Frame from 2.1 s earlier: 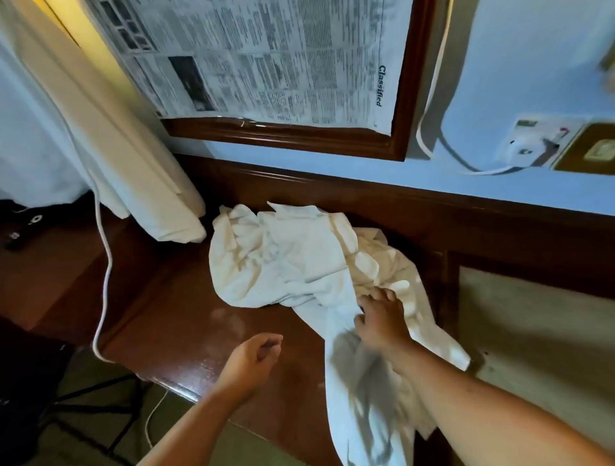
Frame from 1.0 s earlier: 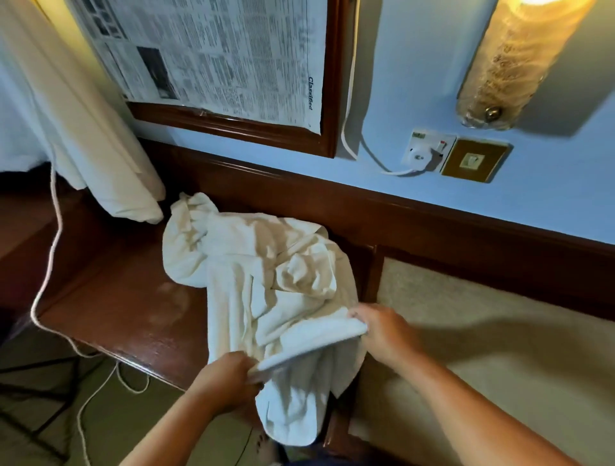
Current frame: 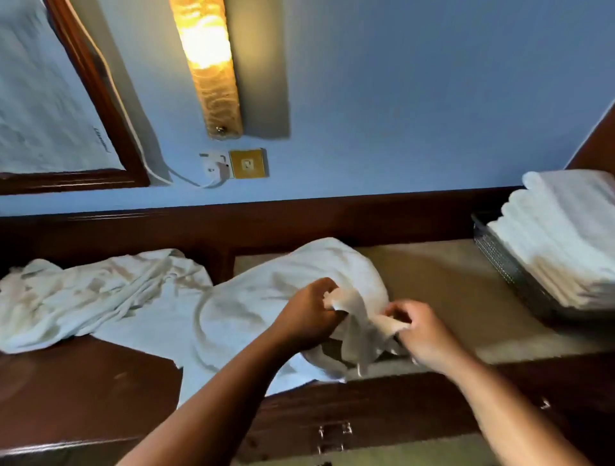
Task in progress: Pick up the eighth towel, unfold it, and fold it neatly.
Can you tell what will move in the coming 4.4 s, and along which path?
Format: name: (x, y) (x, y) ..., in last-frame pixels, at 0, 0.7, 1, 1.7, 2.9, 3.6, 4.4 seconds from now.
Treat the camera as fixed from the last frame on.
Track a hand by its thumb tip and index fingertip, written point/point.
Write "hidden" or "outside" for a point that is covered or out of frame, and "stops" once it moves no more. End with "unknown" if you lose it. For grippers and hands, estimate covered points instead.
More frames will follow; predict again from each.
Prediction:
white towel with gold lettering: (283, 298) (354, 393) outside outside outside outside outside
left hand: (343, 308)/(341, 306) outside outside outside (424, 444)/(408, 450) (370, 452)/(355, 454) outside
right hand: (380, 325)/(377, 322) outside outside outside outside (543, 431)/(535, 443) outside

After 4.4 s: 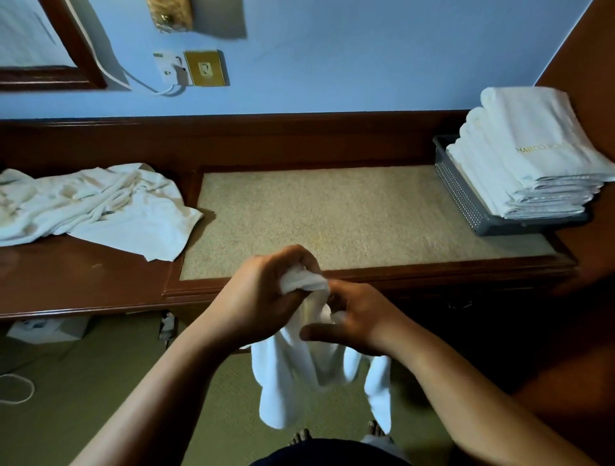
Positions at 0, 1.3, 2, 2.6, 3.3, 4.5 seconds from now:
white towel with gold lettering: (312, 360) (338, 365) (335, 375) (360, 374) (297, 357) (350, 340)
left hand: (307, 286)/(318, 276) (315, 296)/(315, 306) (349, 319)/(339, 297) (356, 334)/(353, 317) (295, 294)/(289, 321) (321, 258)/(320, 269)
right hand: (299, 329)/(303, 303) (342, 310)/(351, 250) (331, 310)/(334, 312) (365, 308)/(360, 292) (361, 288)/(357, 288) (363, 288)/(365, 302)

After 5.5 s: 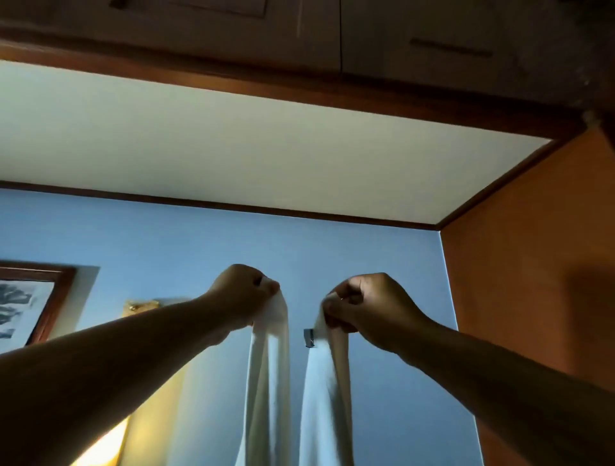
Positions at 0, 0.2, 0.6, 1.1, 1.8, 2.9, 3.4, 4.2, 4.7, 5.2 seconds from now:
white towel with gold lettering: (322, 404) (309, 407) outside outside outside hidden hidden hidden hidden hidden
left hand: (270, 285)/(270, 301) (292, 273)/(282, 281) (332, 308)/(323, 318) (317, 459)/outside outside outside outside outside outside outside
right hand: (326, 302)/(328, 310) (328, 283)/(334, 295) (337, 313)/(339, 322) outside outside outside outside unknown

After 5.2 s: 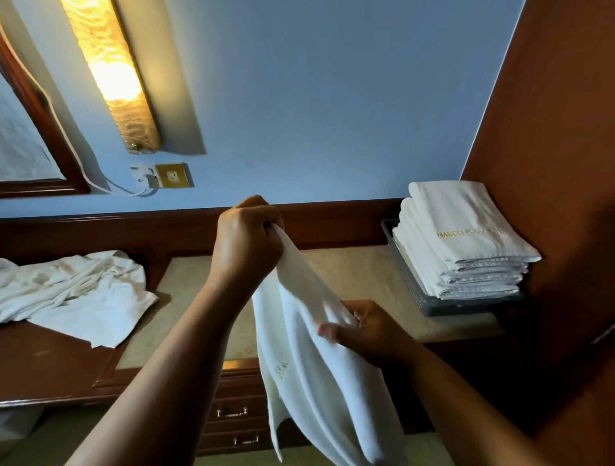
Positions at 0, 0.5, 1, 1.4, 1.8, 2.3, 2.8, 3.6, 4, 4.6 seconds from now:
white towel with gold lettering: (317, 365) (309, 356) (315, 365) (337, 356) (351, 359) (325, 354) (327, 356) (359, 399) (350, 398) (353, 392)
left hand: (258, 232)/(282, 236) (265, 232)/(285, 235) (238, 255)/(255, 257) (307, 284)/(310, 281) (340, 300)/(349, 293) (298, 268)/(299, 280) (296, 291)/(290, 301) (298, 301)/(314, 288) (341, 316)/(366, 293) (338, 313)/(364, 278)
right hand: (317, 326)/(316, 321) (373, 363)/(390, 362) (401, 369)/(412, 375) (355, 302)/(367, 314) (347, 289)/(347, 298) (365, 326)/(376, 329) (391, 290)/(400, 296) (409, 325)/(396, 328) (360, 353)/(354, 318) (345, 331)/(346, 338)

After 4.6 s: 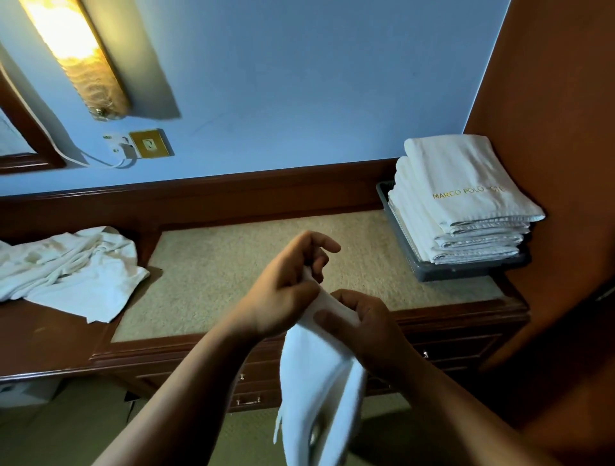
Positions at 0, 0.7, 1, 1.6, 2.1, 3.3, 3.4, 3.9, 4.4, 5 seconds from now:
white towel with gold lettering: (322, 375) (370, 339) (360, 348) (347, 375) (358, 361) (347, 369) (343, 374) (349, 405) (304, 412) (294, 396)
left hand: (309, 292)/(337, 253) (350, 263)/(350, 276) (380, 271)/(382, 276) (353, 293)/(344, 294) (304, 387)/(296, 399) (159, 384)/(157, 394) (217, 359)/(215, 362) (353, 368)/(335, 353) (333, 336)/(315, 339) (277, 312)/(276, 324)
right hand: (315, 311)/(317, 318) (386, 256)/(386, 263) (404, 256)/(372, 251) (366, 248)/(362, 267) (416, 226)/(404, 237) (383, 263)/(380, 281) (346, 291)/(341, 306) (347, 301)/(337, 298) (333, 305)/(324, 302) (289, 330)/(286, 319)

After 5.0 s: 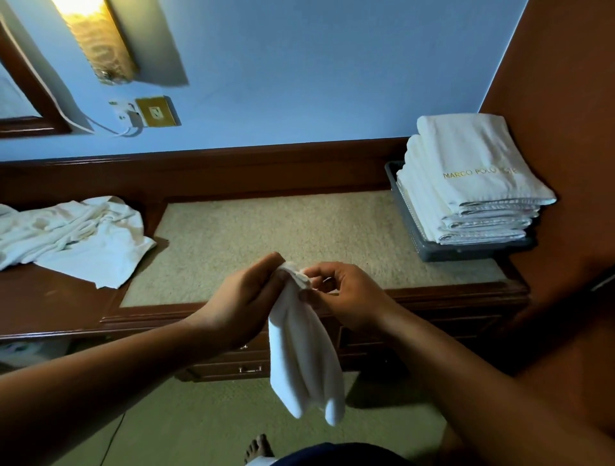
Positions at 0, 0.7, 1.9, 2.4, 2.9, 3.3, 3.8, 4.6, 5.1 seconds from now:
white towel with gold lettering: (303, 351) (322, 349) (295, 332) (264, 324) (267, 314) (259, 275) (253, 247) (259, 226) (267, 235)
left hand: (290, 271)/(287, 284) (307, 243)/(304, 248) unknown
right hand: (299, 292)/(296, 281) (322, 255)/(334, 243) (401, 355)/(420, 356) (420, 294)/(441, 311) (400, 251)/(412, 262) (371, 207)/(376, 207) (357, 180)/(364, 179) (347, 157)/(353, 154) (340, 191)/(351, 185)

